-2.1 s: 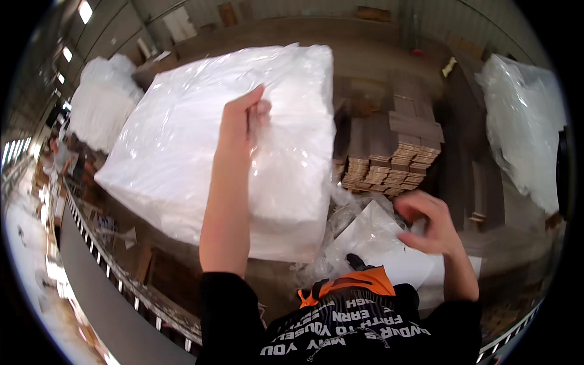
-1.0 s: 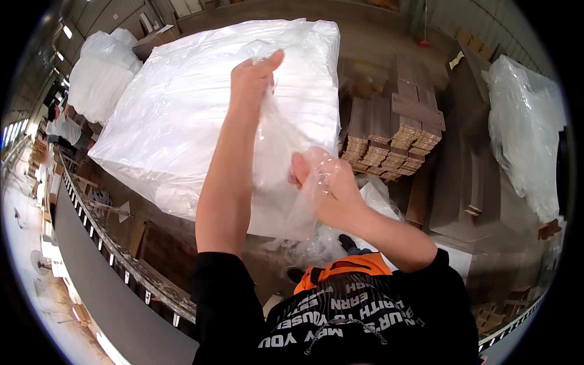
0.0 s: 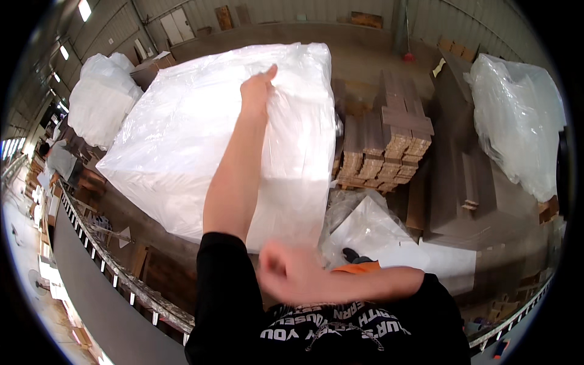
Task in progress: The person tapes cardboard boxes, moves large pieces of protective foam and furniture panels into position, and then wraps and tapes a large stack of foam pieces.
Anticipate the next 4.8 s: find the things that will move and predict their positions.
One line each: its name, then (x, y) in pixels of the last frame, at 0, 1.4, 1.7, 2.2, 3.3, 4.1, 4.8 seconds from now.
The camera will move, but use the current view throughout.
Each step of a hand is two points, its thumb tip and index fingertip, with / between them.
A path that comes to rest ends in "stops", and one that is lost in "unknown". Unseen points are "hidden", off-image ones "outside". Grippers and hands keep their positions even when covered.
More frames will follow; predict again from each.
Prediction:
clear plastic wrap of foam stack: (228, 137) (228, 154) (231, 140) (245, 134) (246, 142) (283, 139) (274, 149)
left hand: (275, 66)/(275, 78) (329, 111)/(299, 84) (272, 175)/(280, 141) (266, 179)/(276, 172) (272, 185)/(259, 177) (270, 196)/(267, 187) (269, 188)/(262, 177)
right hand: (259, 275)/(264, 258) (291, 233)/(310, 205) (283, 207)/(295, 171) (292, 211)/(293, 206) (268, 312)/(264, 308) (425, 215)/(447, 203) (425, 333)/(432, 337)

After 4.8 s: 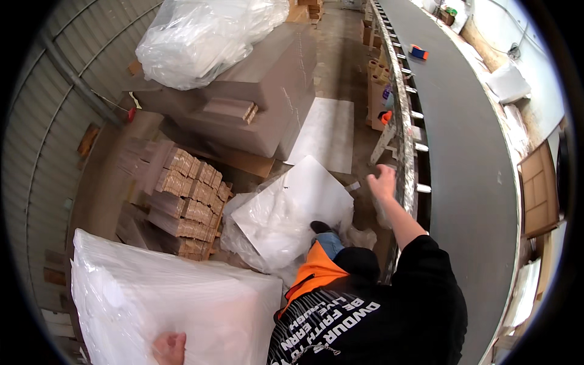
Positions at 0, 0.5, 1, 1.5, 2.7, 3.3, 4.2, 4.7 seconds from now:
blue and orange tape dispenser: (418, 52) (418, 52) (418, 52) (418, 52) (394, 123) (337, 115) (295, 183) (274, 261)
left hand: (181, 335)/(175, 336) (203, 221)/(186, 227) (287, 114)/(280, 109) (323, 71)/(322, 71) (381, 48)/(388, 51) (362, 78)/(366, 86) (319, 254)/(305, 260) (230, 346)/(204, 348)
right hand: (368, 177)/(375, 166) (349, 145)/(349, 137) (395, 135)/(397, 133) (415, 81)/(417, 84) (397, 85)/(409, 96) (332, 109)/(333, 127) (288, 171)/(282, 195) (270, 246)/(265, 276)

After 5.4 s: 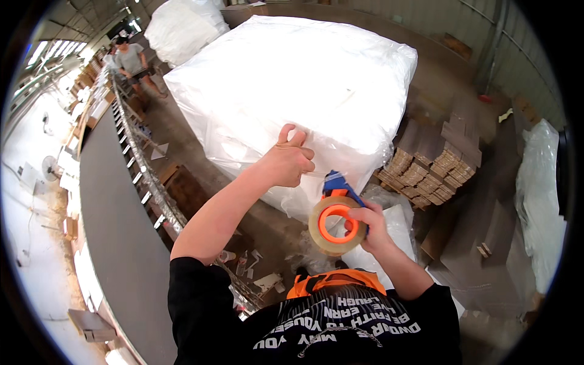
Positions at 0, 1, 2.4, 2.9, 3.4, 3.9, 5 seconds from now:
blue and orange tape dispenser: (337, 217) (353, 254) (384, 57) (380, 39) (361, 62) (367, 64) (277, 21)
clear plastic wrap of foam stack: (292, 109) (284, 115) (300, 89) (264, 84) (233, 92) (255, 86) (236, 68)
left hand: (297, 172)/(297, 173) (283, 187)/(274, 177) (331, 67)/(334, 79) (157, 130)/(170, 134) (144, 139)/(130, 135) (236, 64)/(230, 64) (133, 85)/(145, 72)
right hand: (354, 210)/(343, 201) (363, 254)/(357, 225) (395, 71)/(375, 53) (398, 53)/(372, 19) (379, 78)/(356, 40) (385, 84)/(367, 40) (287, 25)/(260, 17)

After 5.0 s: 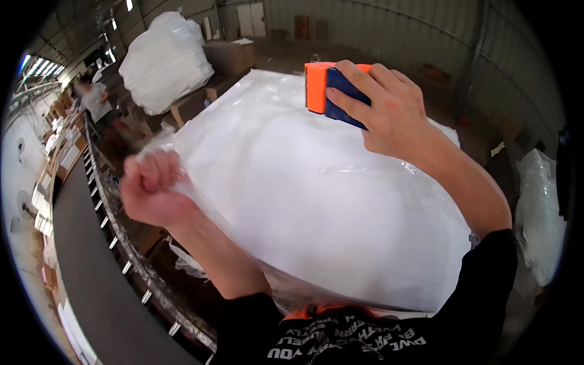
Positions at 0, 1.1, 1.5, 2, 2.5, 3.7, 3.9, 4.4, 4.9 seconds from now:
blue and orange tape dispenser: (338, 93) (511, 232) (514, 254) (496, 247) (484, 245) (441, 162) (334, 129) (275, 106) (214, 88)
clear plastic wrap of foam stack: (283, 164) (370, 156) (409, 139) (306, 203) (306, 203) (306, 203) (306, 203) (253, 160) (271, 160)
left hand: (114, 197)/(133, 177) (393, 182)/(396, 178) (472, 39)/(459, 23) (401, 334)/(391, 293) (442, 248)/(419, 218) (236, 219)/(191, 203) (215, 167)/(173, 141) (185, 114)/(188, 119) (197, 114)/(198, 117)
right hand: (370, 112)/(340, 93) (501, 262)/(521, 226) (507, 274)/(525, 249) (492, 263)/(507, 242) (490, 252)/(503, 228) (446, 188)/(475, 152) (367, 154)/(351, 114) (308, 126)/(274, 94) (224, 103)/(208, 96)

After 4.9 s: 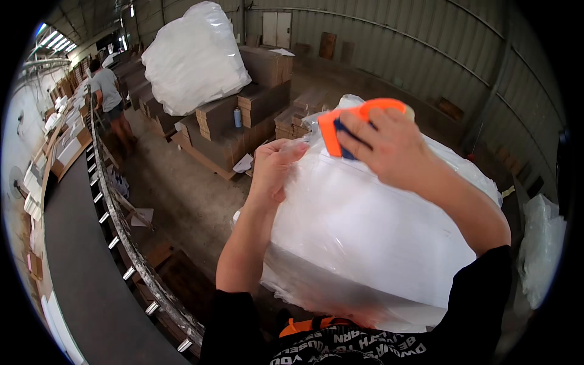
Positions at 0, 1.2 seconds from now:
blue and orange tape dispenser: (358, 128) (427, 98)
clear plastic wrap of foam stack: (347, 201) (352, 174)
left hand: (303, 145)/(303, 149) (194, 248)/(205, 247)
right hand: (367, 150)/(350, 135) (443, 118)/(428, 86)

